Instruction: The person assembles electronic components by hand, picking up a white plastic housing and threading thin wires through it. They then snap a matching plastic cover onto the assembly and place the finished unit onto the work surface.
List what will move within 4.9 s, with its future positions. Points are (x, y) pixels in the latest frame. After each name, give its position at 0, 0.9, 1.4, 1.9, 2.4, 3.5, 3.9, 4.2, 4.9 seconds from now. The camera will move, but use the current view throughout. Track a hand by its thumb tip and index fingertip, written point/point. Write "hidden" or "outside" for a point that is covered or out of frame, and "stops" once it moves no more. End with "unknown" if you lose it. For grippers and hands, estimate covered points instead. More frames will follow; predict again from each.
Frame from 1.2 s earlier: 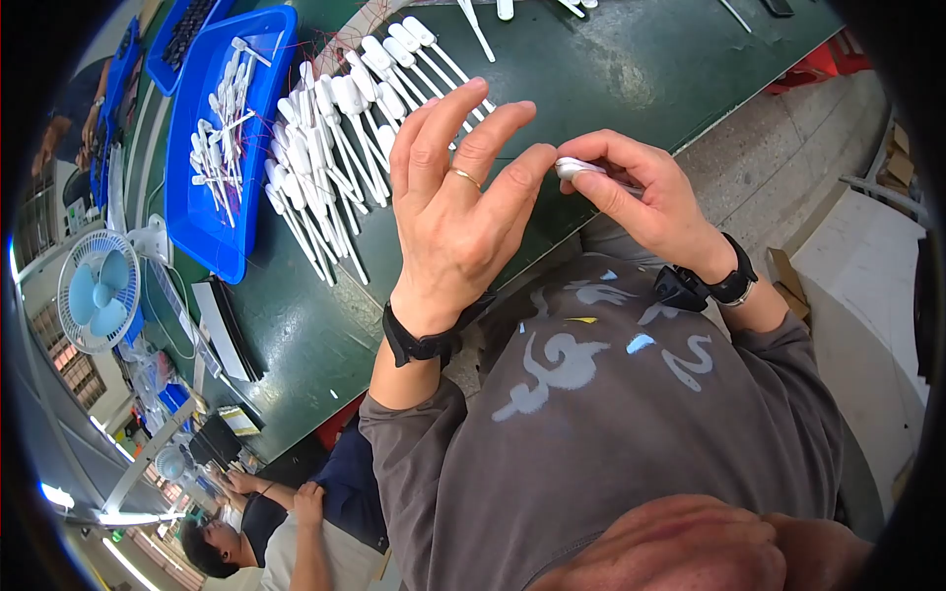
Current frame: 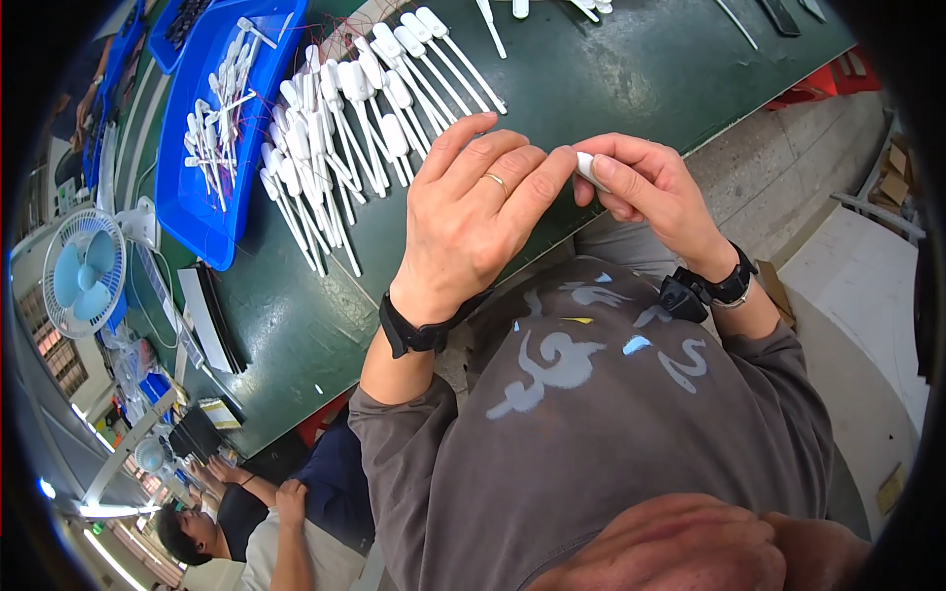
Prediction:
white plastic housing with thin wires: (588, 167) (580, 175) stops
left hand: (538, 177)/(564, 149) (542, 181)/(557, 164) (541, 186)/(556, 174) (534, 186)/(550, 171) stops
right hand: (596, 162)/(561, 160) (587, 174)/(560, 167) (588, 181)/(568, 174) (585, 183)/(564, 171) (582, 188)/(566, 174) unknown

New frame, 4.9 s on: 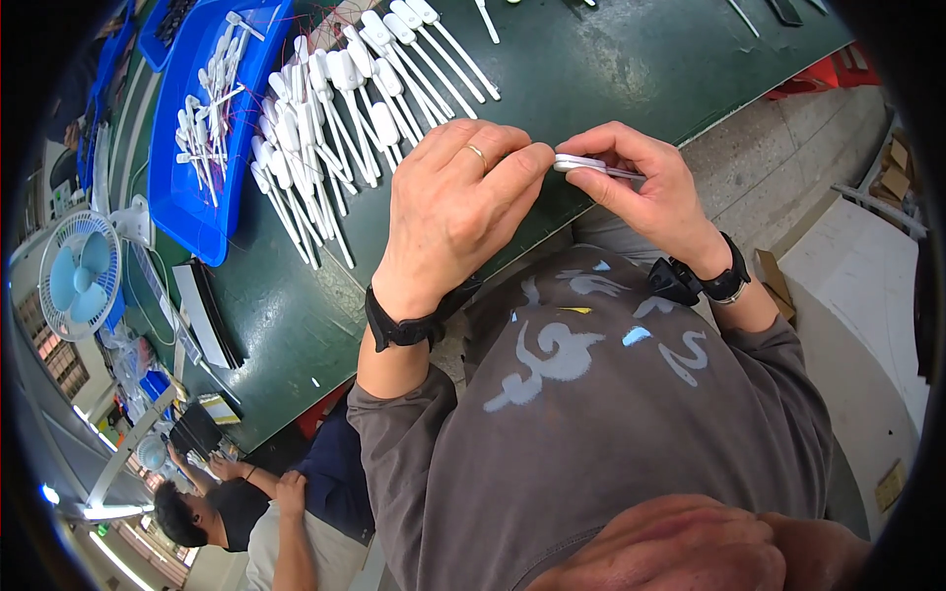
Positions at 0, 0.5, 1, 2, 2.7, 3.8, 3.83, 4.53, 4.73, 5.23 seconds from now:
white plastic housing with thin wires: (575, 163) (572, 162) (569, 163) (567, 144) (573, 164) (611, 165) (610, 167) (584, 150) (589, 133) (576, 131)
left hand: (527, 170)/(540, 155) (524, 169)/(537, 155) (525, 172)/(538, 158) (574, 163)/(553, 161) (572, 182)/(555, 175) (596, 181)/(593, 156) (595, 179)/(591, 154) (555, 137)/(606, 170) (575, 141)/(601, 152) (544, 151)/(545, 125)
right hand: (580, 178)/(567, 155) (577, 176)/(562, 155) (576, 171)/(563, 155) (585, 131)/(547, 121) (584, 160)/(556, 148) (631, 174)/(609, 142) (628, 173)/(607, 143) (603, 133)/(561, 122) (610, 128)/(572, 112) (686, 83)/(664, 45)

